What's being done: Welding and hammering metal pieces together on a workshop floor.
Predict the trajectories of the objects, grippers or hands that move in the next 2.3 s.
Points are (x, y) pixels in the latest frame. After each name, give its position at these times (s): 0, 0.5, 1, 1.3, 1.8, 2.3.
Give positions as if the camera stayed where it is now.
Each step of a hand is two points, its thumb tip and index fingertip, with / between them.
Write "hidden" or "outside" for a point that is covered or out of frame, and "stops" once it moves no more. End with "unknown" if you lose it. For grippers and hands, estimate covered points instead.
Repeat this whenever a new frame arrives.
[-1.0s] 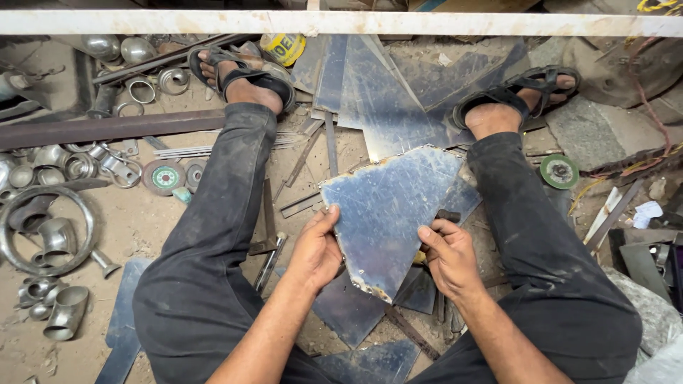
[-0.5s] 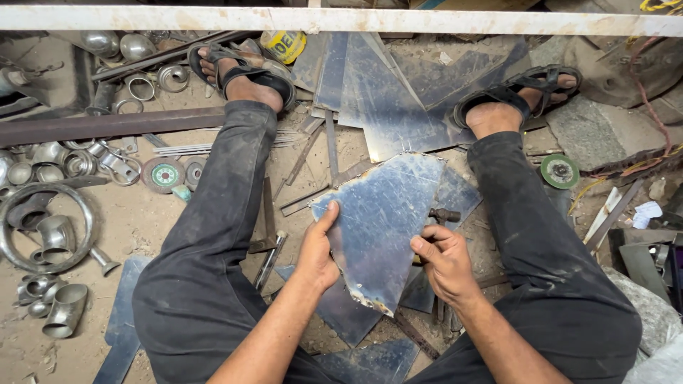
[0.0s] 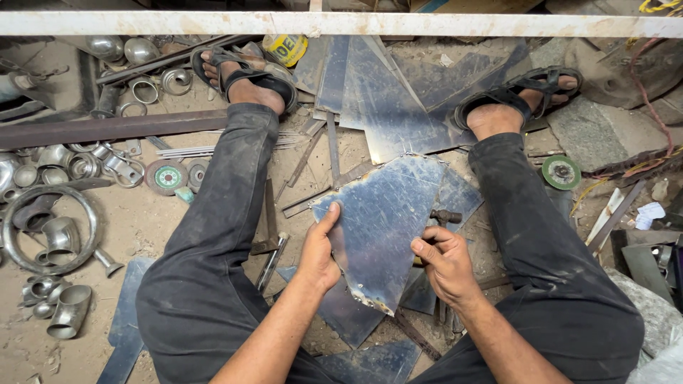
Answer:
left hand: (335, 204)/(353, 206) (328, 208)/(336, 205) (329, 206)/(343, 210) (331, 204)/(350, 206) (346, 207)/(356, 196) (348, 208)/(357, 199)
right hand: (418, 244)/(417, 244) (418, 242)/(420, 247) (418, 243)/(420, 248) (419, 245)/(420, 250) (434, 226)/(427, 222) (435, 221)/(429, 216)

